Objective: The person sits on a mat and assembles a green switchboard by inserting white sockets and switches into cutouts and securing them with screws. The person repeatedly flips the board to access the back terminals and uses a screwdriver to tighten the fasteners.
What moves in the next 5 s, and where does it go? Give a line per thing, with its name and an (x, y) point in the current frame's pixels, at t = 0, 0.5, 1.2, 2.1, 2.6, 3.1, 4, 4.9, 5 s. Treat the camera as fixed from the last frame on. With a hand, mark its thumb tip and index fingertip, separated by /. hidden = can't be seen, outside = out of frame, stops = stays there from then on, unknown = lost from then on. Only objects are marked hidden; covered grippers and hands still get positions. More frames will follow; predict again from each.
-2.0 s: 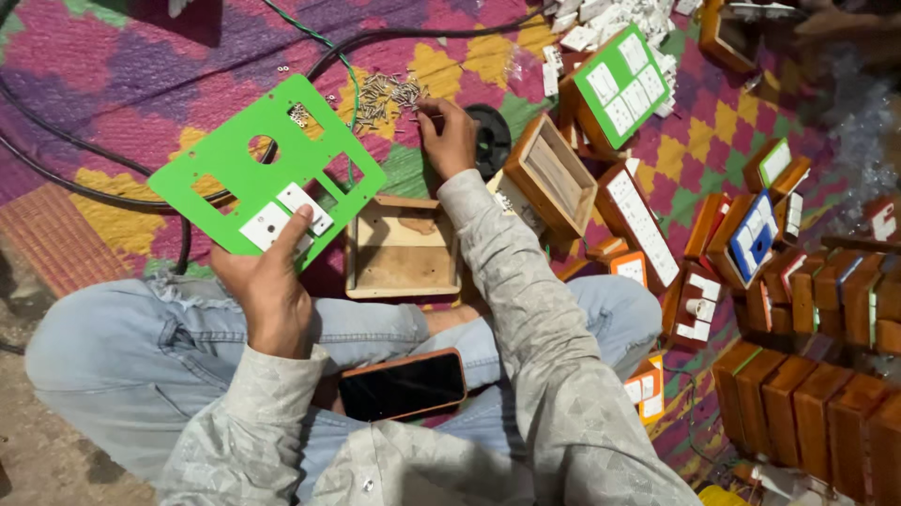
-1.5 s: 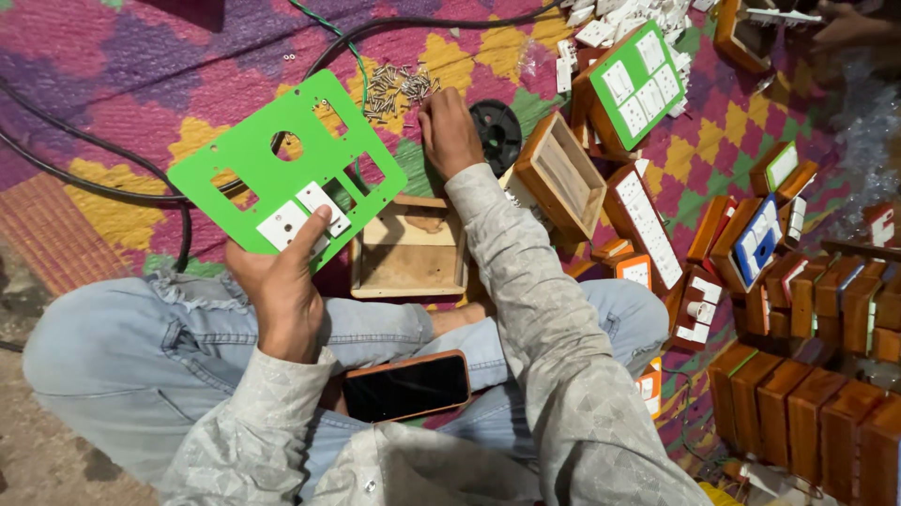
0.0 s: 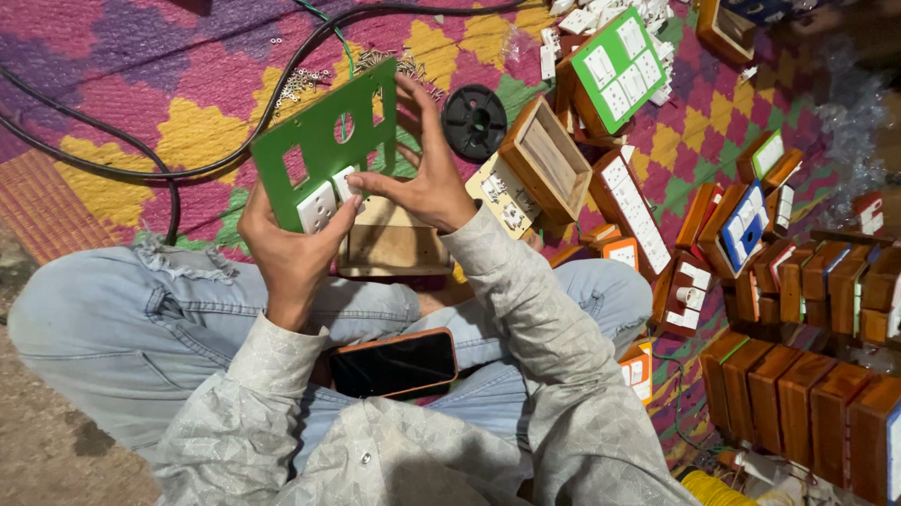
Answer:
green switchboard plate with white socket and switch: (327, 148) (330, 151) (322, 147) (417, 178) (444, 229) (368, 164) (293, 132) (188, 129) (204, 129)
left hand: (355, 197)/(314, 168) (353, 197)/(311, 162) (346, 192)/(304, 167) (424, 272)/(419, 202) (459, 316)/(452, 236) (425, 265)/(364, 184) (235, 176)/(280, 131) (118, 205)/(179, 135) (142, 203)/(194, 135)
right hand: (350, 190)/(400, 74) (354, 193)/(400, 81) (360, 170)/(408, 77) (471, 158)/(465, 128) (488, 143)/(460, 157) (410, 234)/(406, 177) (415, 170)/(415, 159) (329, 111)/(329, 95) (322, 106)/(323, 92)

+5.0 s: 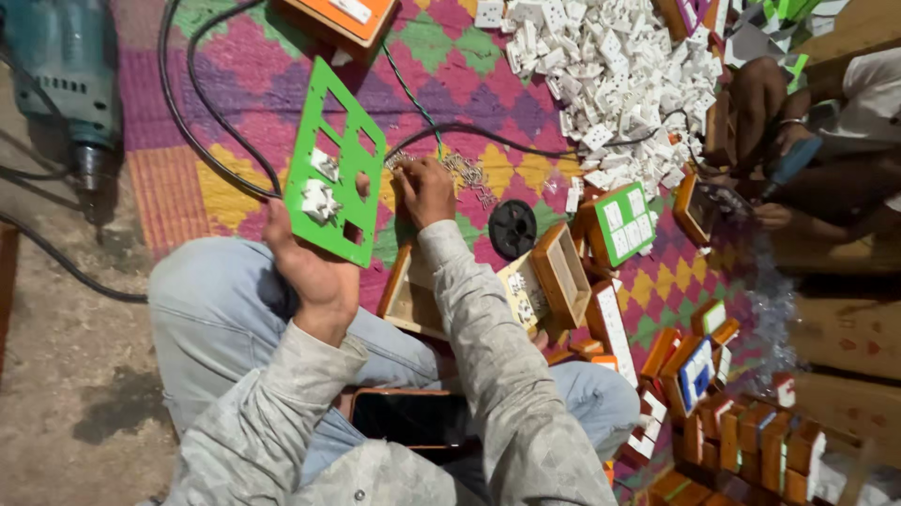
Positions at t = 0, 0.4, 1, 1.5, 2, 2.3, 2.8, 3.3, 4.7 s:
green switchboard plate with white socket and switch: (335, 164) (384, 187) (426, 230) (433, 231) (437, 233) (439, 236) (428, 226) stops
left hand: (266, 205)/(318, 166) (321, 193)/(374, 176) (354, 221)/(414, 216) (368, 226)/(421, 226) (369, 228)/(422, 227) (371, 226)/(426, 226) (347, 220)/(407, 209) stops
right hand: (395, 173)/(399, 163) (418, 163)/(419, 157) (461, 260)/(463, 246) (437, 249)/(443, 235) (443, 249)/(448, 238) (436, 248)/(452, 244) (419, 267)/(441, 242) stops

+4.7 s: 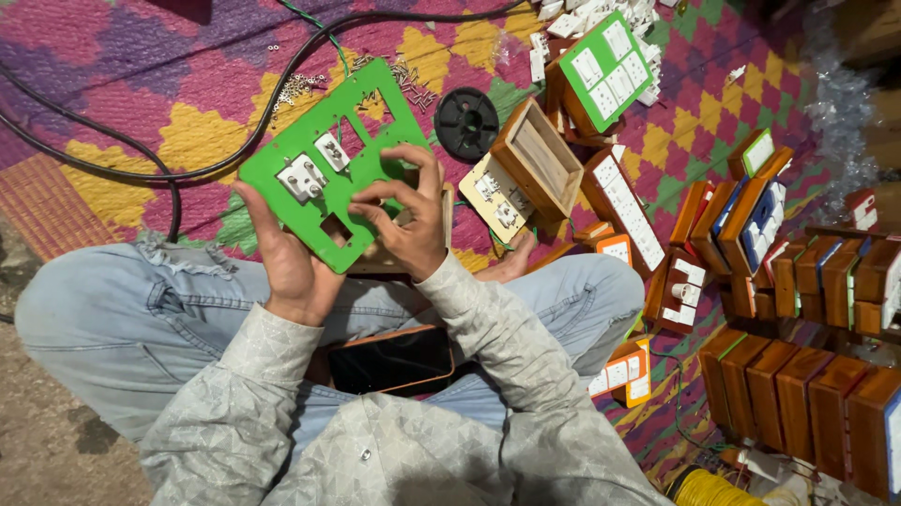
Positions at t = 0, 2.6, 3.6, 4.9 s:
green switchboard plate with white socket and switch: (338, 163) (331, 159) (332, 160) (287, 173)
left hand: (234, 188)/(307, 151) (238, 189)/(311, 150) (406, 229)/(330, 184) (336, 187)/(232, 147)
right hand: (349, 209)/(360, 179) (574, 465)/(530, 397) (416, 214)/(410, 196) (391, 118)/(395, 110)

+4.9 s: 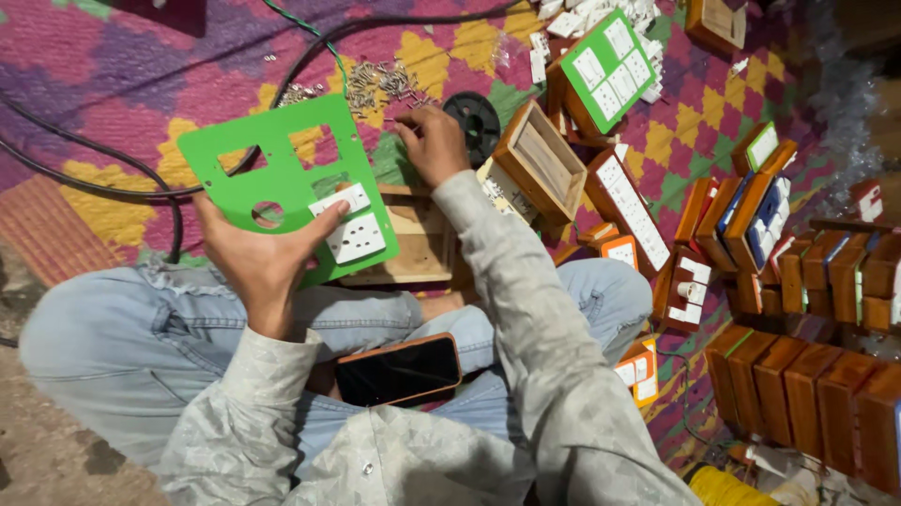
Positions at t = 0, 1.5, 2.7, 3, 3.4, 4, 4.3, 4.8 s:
green switchboard plate with white socket and switch: (289, 190) (293, 185) (301, 186) (301, 185) (300, 180) (292, 182) (290, 180) (309, 166)
small metal screw: hidden hidden (399, 162) (378, 199) (372, 194) hidden hidden hidden
left hand: (339, 202)/(232, 165) (345, 201)/(240, 168) (349, 198)/(248, 174) (350, 198)/(245, 179) (348, 198)/(241, 174) (335, 208)/(243, 173) (333, 205)/(241, 161) (370, 219)/(253, 165)
right hand: (392, 126)/(396, 117) (413, 98)/(420, 91) (408, 168)/(402, 159) (392, 203)/(385, 191) (378, 204)/(377, 193) (367, 203)/(368, 188) (362, 200)/(364, 184) (380, 179)/(373, 178)

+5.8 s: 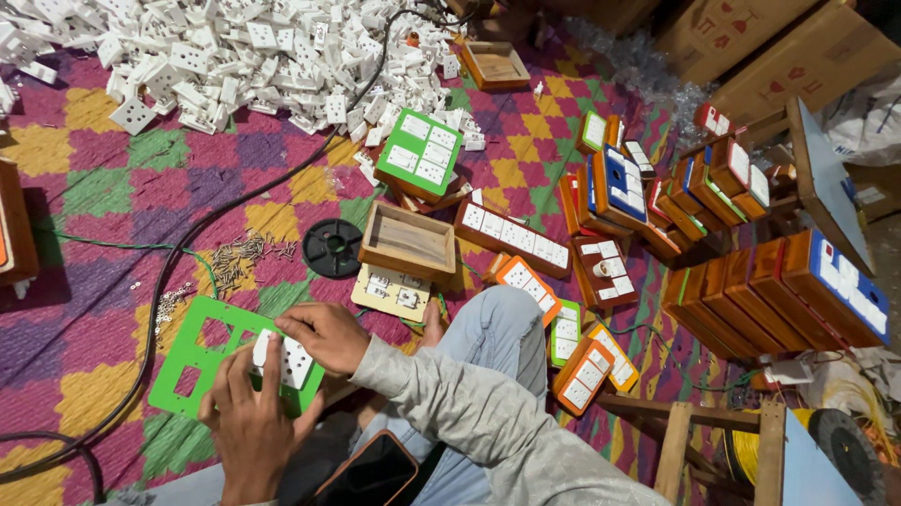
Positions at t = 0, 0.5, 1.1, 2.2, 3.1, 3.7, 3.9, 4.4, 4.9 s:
green switchboard plate with white socket and switch: (237, 365) (239, 367) (240, 377) (266, 392) (260, 374) (261, 378) (260, 387) (281, 370) (259, 368)
left hand: (320, 391)/(276, 342) (321, 387)/(268, 340) (280, 384)/(227, 350) (260, 397)/(242, 359) (278, 391)/(246, 355) (275, 392)/(245, 361) (269, 393)/(241, 359) (298, 382)/(269, 352) (273, 388)/(243, 355)
right hand: (278, 326)/(281, 325) (277, 326)/(279, 326) (280, 322)/(266, 327) (266, 355)/(264, 340) (270, 343)/(269, 337) (268, 345)/(265, 344) (268, 346)/(266, 342) (291, 339)/(290, 335) (268, 329)/(266, 339)

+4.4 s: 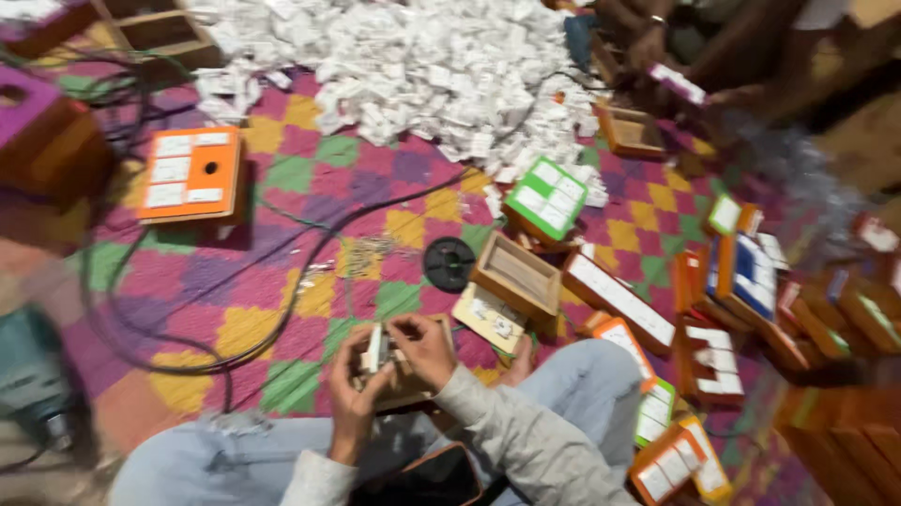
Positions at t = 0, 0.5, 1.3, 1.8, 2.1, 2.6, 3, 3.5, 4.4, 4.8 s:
green switchboard plate with white socket and switch: (376, 351) (359, 344) (243, 374) (280, 367) (305, 357) (367, 359) stops
left hand: (387, 367)/(370, 333) (365, 365)/(349, 328) (199, 384)/(217, 352) (244, 371)/(254, 343) (267, 358)/(282, 330) (313, 352)/(340, 334) (315, 354)/(333, 353) (318, 353)/(342, 339) (316, 352)/(336, 344) (309, 353)/(333, 333)
right hand: (386, 328)/(385, 325) (374, 313)/(367, 321) (333, 281)/(331, 272) (313, 288)/(318, 281) (331, 269)/(337, 263) (381, 322)/(377, 310) (376, 322)/(373, 311) (381, 327)/(376, 318) (380, 330)/(374, 319) (378, 335)/(373, 319)

